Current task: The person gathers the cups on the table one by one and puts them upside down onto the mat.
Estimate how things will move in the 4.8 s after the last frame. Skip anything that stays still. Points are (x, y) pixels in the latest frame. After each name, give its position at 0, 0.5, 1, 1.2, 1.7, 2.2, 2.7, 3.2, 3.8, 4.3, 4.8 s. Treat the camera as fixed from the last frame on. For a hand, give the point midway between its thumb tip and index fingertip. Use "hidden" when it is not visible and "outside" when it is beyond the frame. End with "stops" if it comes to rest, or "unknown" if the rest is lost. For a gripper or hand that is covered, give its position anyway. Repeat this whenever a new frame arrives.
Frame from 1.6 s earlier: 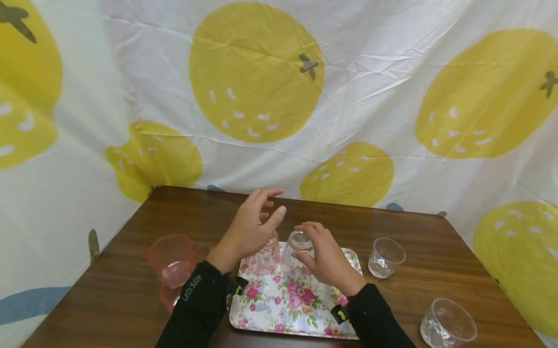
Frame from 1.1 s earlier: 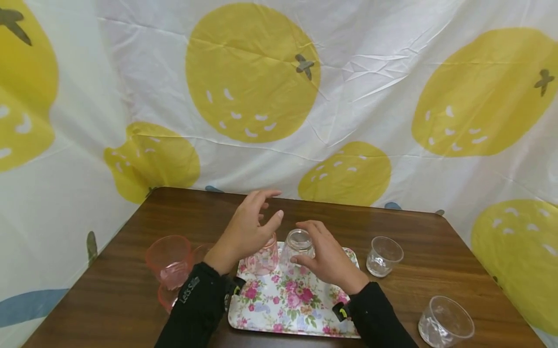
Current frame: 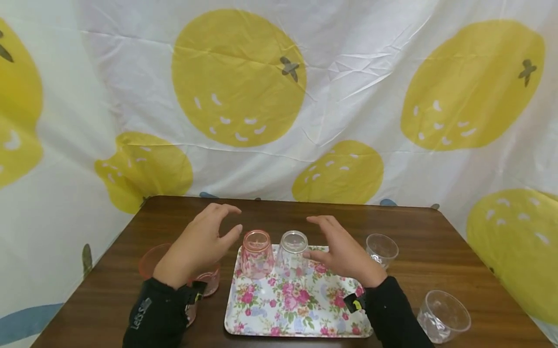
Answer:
large pink translucent cup: (155, 261) (155, 261) (155, 261) (155, 261) (155, 261) (166, 259) (168, 255) (171, 246) (175, 229) (192, 222) (215, 219)
left hand: (241, 217) (209, 226) (191, 240) (187, 244) (184, 248) (183, 249) (181, 244) (181, 234) (183, 218) (196, 211) (212, 205)
right hand: (299, 231) (306, 228) (313, 222) (315, 221) (321, 219) stops

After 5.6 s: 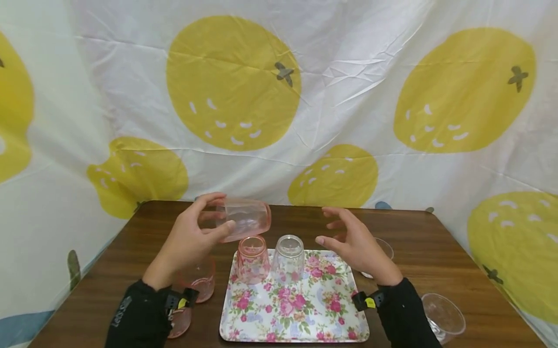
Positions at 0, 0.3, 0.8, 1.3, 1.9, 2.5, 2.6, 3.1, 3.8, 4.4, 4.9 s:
large pink translucent cup: (242, 219) (254, 217) (279, 221) (289, 226) (293, 230) (297, 231) (297, 230) (313, 220) (328, 218) (335, 230) (331, 248)
left hand: (230, 206) (239, 204) (262, 207) (270, 212) (274, 216) (277, 215) (276, 215) stops
right hand: (313, 221) (313, 220) (310, 221) (305, 223) (306, 222) (309, 223) (309, 223) (324, 215) (338, 211) (334, 219) (328, 230)

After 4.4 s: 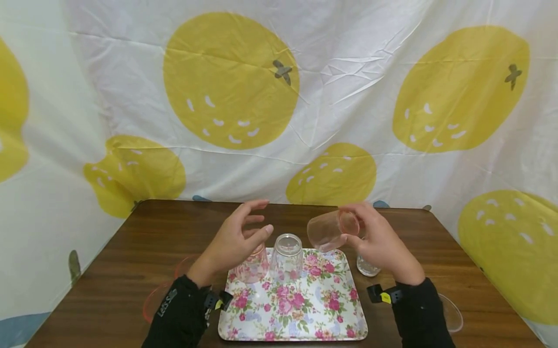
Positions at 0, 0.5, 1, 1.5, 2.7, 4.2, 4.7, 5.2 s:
large pink translucent cup: (332, 230) (329, 248) (325, 256) (323, 257) (319, 259) stops
small clear cup: (369, 264) (369, 264) (369, 264) (369, 264) (369, 264) (369, 257) (368, 252) (358, 233)
right hand: (331, 219) (325, 231) (318, 235) (315, 237) (309, 241) (354, 242) (355, 237) (350, 223)

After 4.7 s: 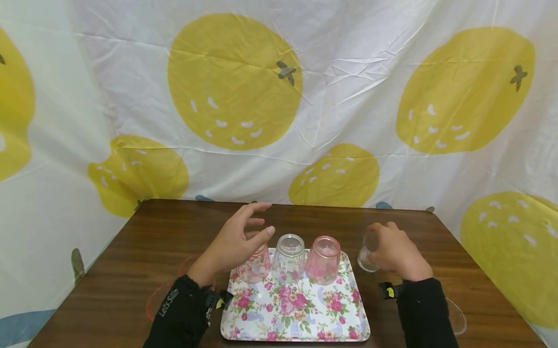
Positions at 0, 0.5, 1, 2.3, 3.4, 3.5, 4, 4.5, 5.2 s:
small clear cup: (372, 251) (365, 232) (335, 223) (293, 234) (266, 255) (263, 260) (257, 290) (255, 304) (253, 307)
left hand: (270, 215) (269, 214) (272, 215) (274, 222) (264, 245) (263, 249) (258, 280) (257, 291) (258, 294)
right hand: (357, 238) (353, 224) (337, 218) (300, 229) (330, 210) (331, 210) (338, 212) stops

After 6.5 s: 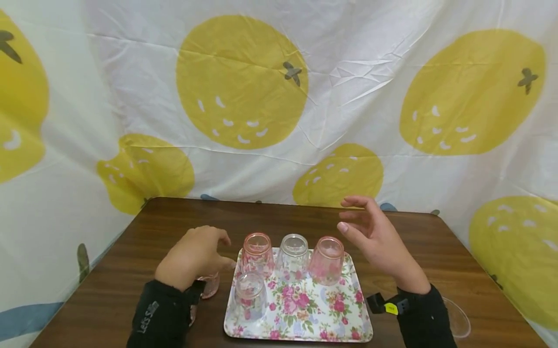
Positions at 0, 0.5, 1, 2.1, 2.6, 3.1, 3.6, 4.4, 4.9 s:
small pink translucent cup: (208, 282) (205, 278) (206, 275) (206, 268) (207, 259) (208, 242) (220, 222) (250, 225) (280, 234)
left hand: (233, 251) (220, 259) (217, 263) (216, 256) (217, 248) (217, 232) (221, 213) (244, 212) (269, 220)

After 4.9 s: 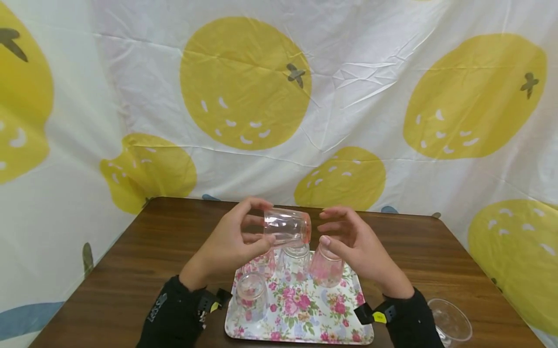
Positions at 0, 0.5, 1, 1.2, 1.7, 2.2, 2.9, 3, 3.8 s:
small pink translucent cup: (287, 227) (296, 233) (299, 235) (300, 235) (302, 235) (303, 239) (304, 250) (305, 253) (338, 286)
left hand: (271, 220) (280, 225) (283, 227) (284, 227) (281, 226) (271, 219) (267, 217) stops
right hand: (315, 222) (310, 225) (308, 228) (309, 228) (310, 228) (312, 230) (306, 240) (306, 242) (331, 272)

